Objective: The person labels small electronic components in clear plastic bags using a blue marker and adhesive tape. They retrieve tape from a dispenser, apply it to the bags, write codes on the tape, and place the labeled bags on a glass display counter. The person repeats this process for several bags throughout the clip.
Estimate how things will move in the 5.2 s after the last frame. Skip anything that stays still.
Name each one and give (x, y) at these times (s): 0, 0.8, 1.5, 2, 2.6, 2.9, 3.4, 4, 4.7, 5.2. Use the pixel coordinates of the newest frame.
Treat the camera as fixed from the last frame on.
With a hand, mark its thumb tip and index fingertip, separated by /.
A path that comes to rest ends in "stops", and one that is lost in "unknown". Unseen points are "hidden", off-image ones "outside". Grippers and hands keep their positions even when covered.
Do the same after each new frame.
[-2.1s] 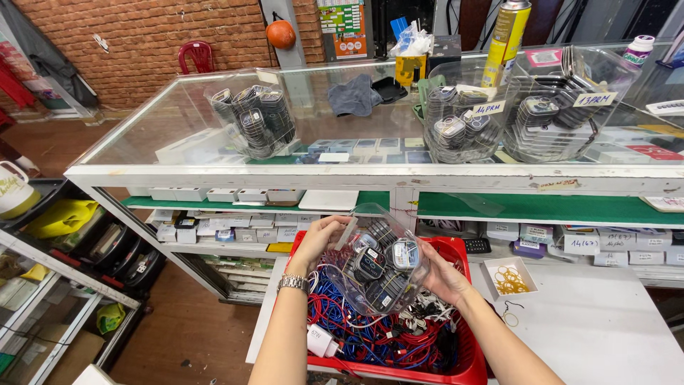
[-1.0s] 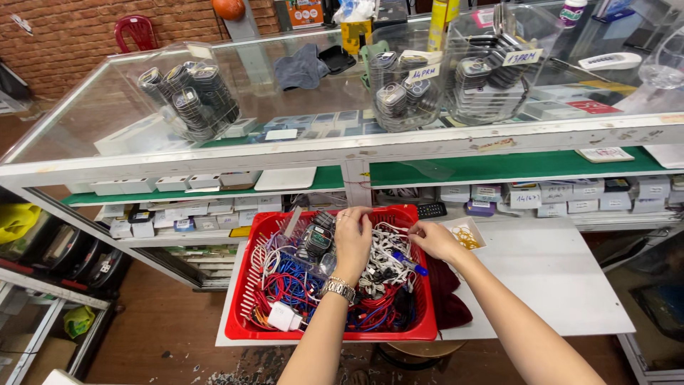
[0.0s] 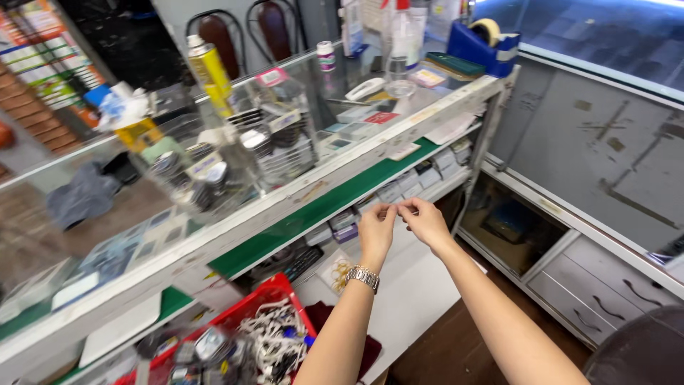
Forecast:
clear plastic container of small parts with yellow sticker (14 plus): (200, 358) (200, 358) (200, 358) (200, 358) (200, 358) (200, 358) (200, 358) (200, 358) (209, 367) (214, 371)
strip of masking tape (14 plus label): hidden hidden hidden (511, 43) (507, 75) (473, 102) (400, 158) (314, 246) (273, 313) (216, 366)
left hand: (393, 205)/(391, 207) (512, 62)/(505, 63) (514, 39)/(503, 33) (515, 41)/(505, 33) (505, 63)/(500, 66) (469, 94)/(467, 98) (392, 154)/(392, 155) (289, 243)/(286, 244) (235, 346)/(224, 342) (203, 360)/(215, 348)
right hand: (399, 208)/(398, 210) (524, 61)/(519, 74) (500, 32)/(503, 41) (518, 44)/(518, 55) (511, 80)/(505, 86) (484, 102)/(476, 100) (407, 160)/(405, 161) (325, 243)/(324, 242) (284, 310)/(282, 307) (221, 359)/(226, 351)

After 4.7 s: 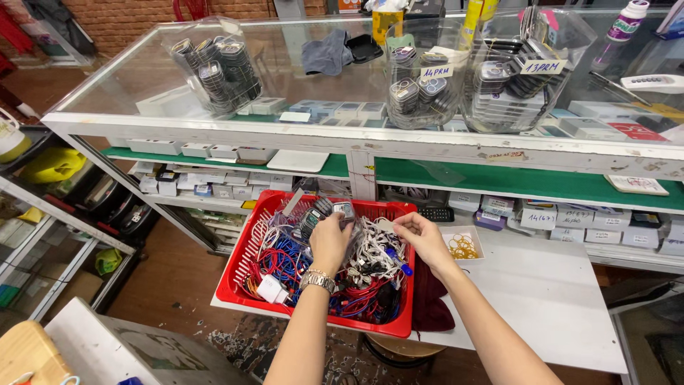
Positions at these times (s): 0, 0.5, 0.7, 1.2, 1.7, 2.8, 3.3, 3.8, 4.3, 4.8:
blue marker: (399, 261) (399, 261) (399, 261) (399, 261) (399, 261) (401, 239) (383, 211) (393, 201) (345, 206) (334, 203)
blue marker cap: (406, 269) hidden hidden hidden hidden (417, 265) (376, 234) (317, 207) (308, 196) (308, 195)
strip of masking tape (14 plus label): (388, 224) (333, 223) (318, 217) (318, 208) (323, 205) hidden (337, 219) (338, 217) (329, 203) (327, 204)
left hand: (348, 222)/(343, 214) (326, 214)/(335, 214) (325, 207)/(336, 209) (322, 213)/(329, 206) (322, 210)/(328, 211) (380, 218)/(376, 220) (383, 232)/(376, 253) (330, 217)/(317, 211) (315, 205)/(314, 200) (316, 204)/(311, 203)
right hand: (396, 228)/(396, 225) (338, 221)/(343, 220) (321, 214)/(327, 210) (319, 209)/(327, 204) (324, 202)/(337, 178) (402, 246)/(406, 240) (387, 207)/(384, 218) (394, 201)/(387, 204) (330, 209)/(335, 208) (322, 209)/(326, 207)

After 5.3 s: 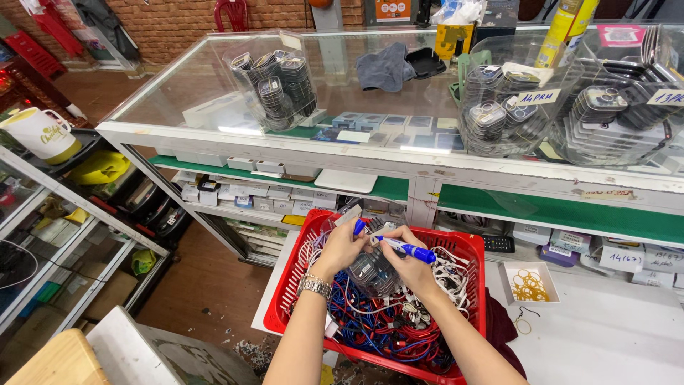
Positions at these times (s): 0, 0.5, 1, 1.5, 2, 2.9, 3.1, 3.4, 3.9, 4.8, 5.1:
clear plastic container of small parts with yellow sticker (14 plus): (371, 262) (371, 261) (371, 260) (372, 259) (371, 259) (367, 261) (367, 261) (367, 261) (367, 261) (363, 260) (348, 209)
blue marker: (406, 249) (408, 248) (408, 246) (410, 247) (413, 246) (443, 253) (459, 262) (485, 273) (463, 276) (454, 312) (454, 312)
blue marker cap: (358, 227) (357, 226) (357, 226) (356, 226) (355, 226) (398, 264) (419, 273) (448, 287) (460, 303) hidden hidden
left hand: (367, 237)/(360, 238) (368, 236)/(360, 237) (368, 236)/(360, 237) (366, 236)/(358, 237) (366, 236)/(357, 237) (408, 271)/(398, 259) (418, 278)/(412, 263) (441, 288)/(437, 267) (443, 277)/(419, 234) (326, 278)/(333, 266) (297, 229)/(312, 226)
right hand: (381, 243)/(385, 240) (383, 243)/(388, 241) (384, 241)/(389, 239) (386, 239)/(391, 239) (390, 238)/(393, 236) (414, 247)/(416, 248) (423, 255)/(423, 253) (442, 262)/(443, 275) (441, 278)/(451, 280) (400, 283)/(400, 251) (395, 245)/(401, 201)

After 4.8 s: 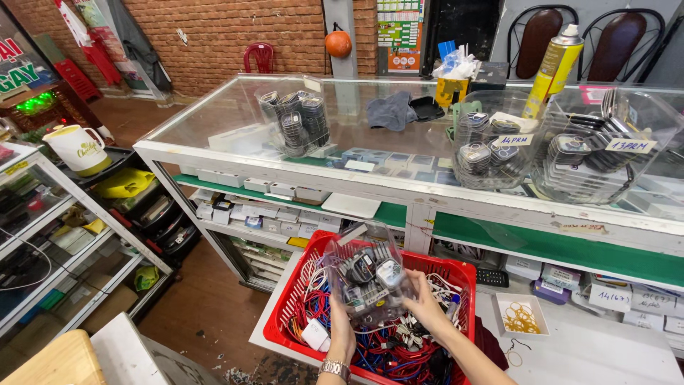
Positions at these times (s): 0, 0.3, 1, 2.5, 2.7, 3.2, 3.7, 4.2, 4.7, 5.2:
clear plastic container of small parts with yellow sticker (14 plus): (367, 274) (357, 223) (416, 150) (424, 140) stops
clear plastic container of small stacked parts with paper slip: (294, 118) (294, 118) (294, 118) (301, 123) (305, 125) (313, 146) (346, 221) (381, 273) (376, 274) (372, 276)
strip of masking tape (14 plus label): hidden hidden (423, 147) (427, 132) stops
left hand: (331, 289)/(338, 281) (311, 238)/(323, 239) (404, 191)/(378, 166) (283, 144)/(275, 129) (287, 151)/(281, 132) (292, 183)/(283, 159) (314, 262)/(307, 233) (350, 302)/(345, 278) (355, 306)/(348, 286) (346, 281)/(332, 263)
right hand: (400, 300)/(402, 271) (397, 258)/(404, 220) (431, 192)/(450, 181) (324, 150)/(338, 141) (332, 139)/(341, 136) (356, 156)/(348, 157) (397, 228)/(379, 228) (428, 277)/(412, 273) (412, 275)/(411, 268) (409, 275)/(409, 275)

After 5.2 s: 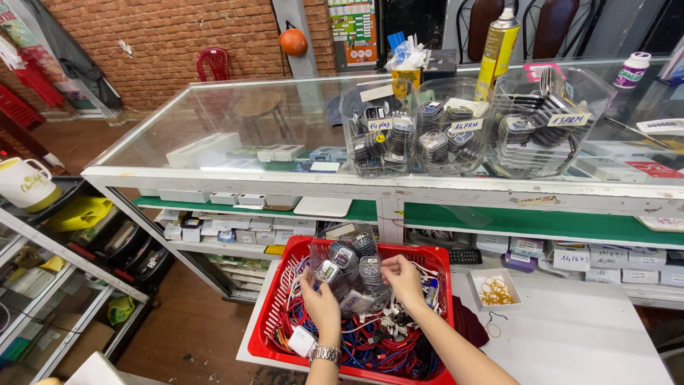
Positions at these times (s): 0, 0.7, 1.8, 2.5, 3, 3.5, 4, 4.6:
blue marker: (432, 293) (432, 293) (421, 281) (426, 293) (485, 265) (485, 298) (503, 299) outside
blue marker cap: hidden (426, 328) (405, 301) (423, 323) (402, 324) (414, 296) (453, 291) outside
left hand: (323, 281)/(306, 266) (388, 296)/(388, 288) (409, 300)/(412, 303) (423, 305)/(427, 330) (400, 306)/(410, 323) (428, 291)/(429, 296) (472, 293)/(466, 295) outside
right hand: (383, 266)/(383, 266) (436, 284)/(448, 262) (421, 272)/(415, 278) (420, 280)/(419, 295) (479, 254)/(477, 265) (470, 281)/(462, 273) (494, 291)/(495, 288) outside

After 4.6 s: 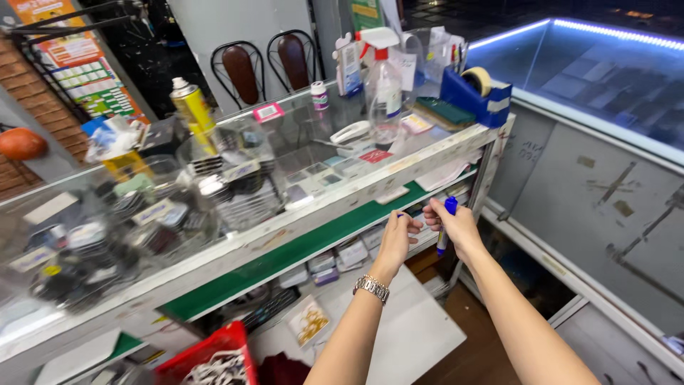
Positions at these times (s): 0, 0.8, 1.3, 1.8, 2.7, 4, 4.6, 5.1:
blue marker: (446, 225) (515, 119) (513, 104) (515, 104) (513, 137) (344, 266) (207, 370) outside
blue marker cap: (400, 214) (473, 97) (471, 93) (486, 88) (503, 88) (275, 268) outside outside
strip of blank masking tape: hidden hidden hidden (493, 87) (509, 100) (309, 264) outside outside
left hand: (406, 213)/(412, 219) (488, 90)/(475, 100) (487, 93)/(476, 94) (501, 99)/(486, 93) (507, 94)/(507, 84) (298, 257)/(284, 270) outside outside
right hand: (434, 201)/(428, 211) (511, 90)/(509, 89) (499, 81)/(501, 89) (500, 83)/(508, 95) (509, 108)/(510, 116) (315, 260)/(315, 260) outside/(191, 381) outside

